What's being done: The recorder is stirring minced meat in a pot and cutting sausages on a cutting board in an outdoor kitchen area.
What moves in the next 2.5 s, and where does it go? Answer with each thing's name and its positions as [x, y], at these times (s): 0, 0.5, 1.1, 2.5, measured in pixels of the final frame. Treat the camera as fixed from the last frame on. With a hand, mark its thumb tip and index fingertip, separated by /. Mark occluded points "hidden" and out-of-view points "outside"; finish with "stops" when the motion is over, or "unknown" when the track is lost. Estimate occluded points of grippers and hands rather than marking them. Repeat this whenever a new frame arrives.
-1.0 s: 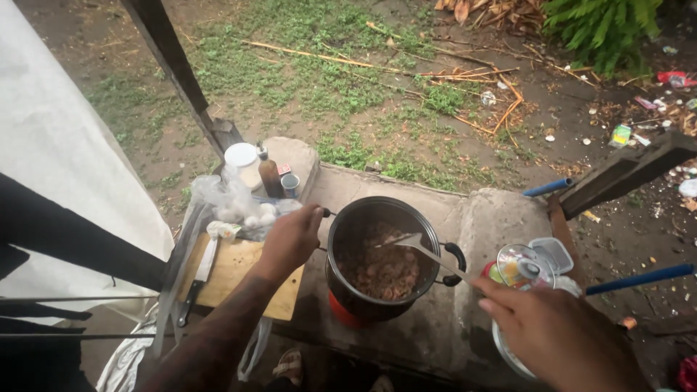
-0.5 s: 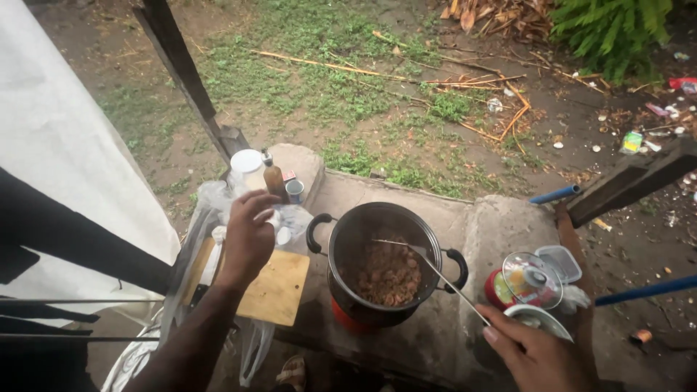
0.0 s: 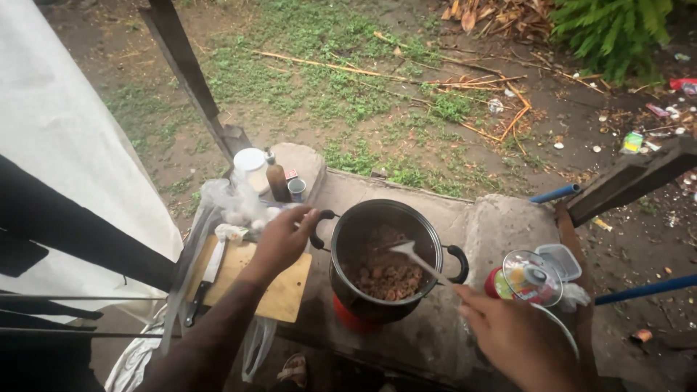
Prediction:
long metal spatula: [429, 268] [423, 271] [454, 288] [409, 268]
left hand: [313, 214]/[311, 212] [320, 219]/[324, 215] [322, 220]/[325, 214] [321, 220]/[321, 218]
right hand: [462, 311]/[459, 289] [458, 314]/[454, 291] [508, 340]/[495, 312] [438, 301]/[437, 281]

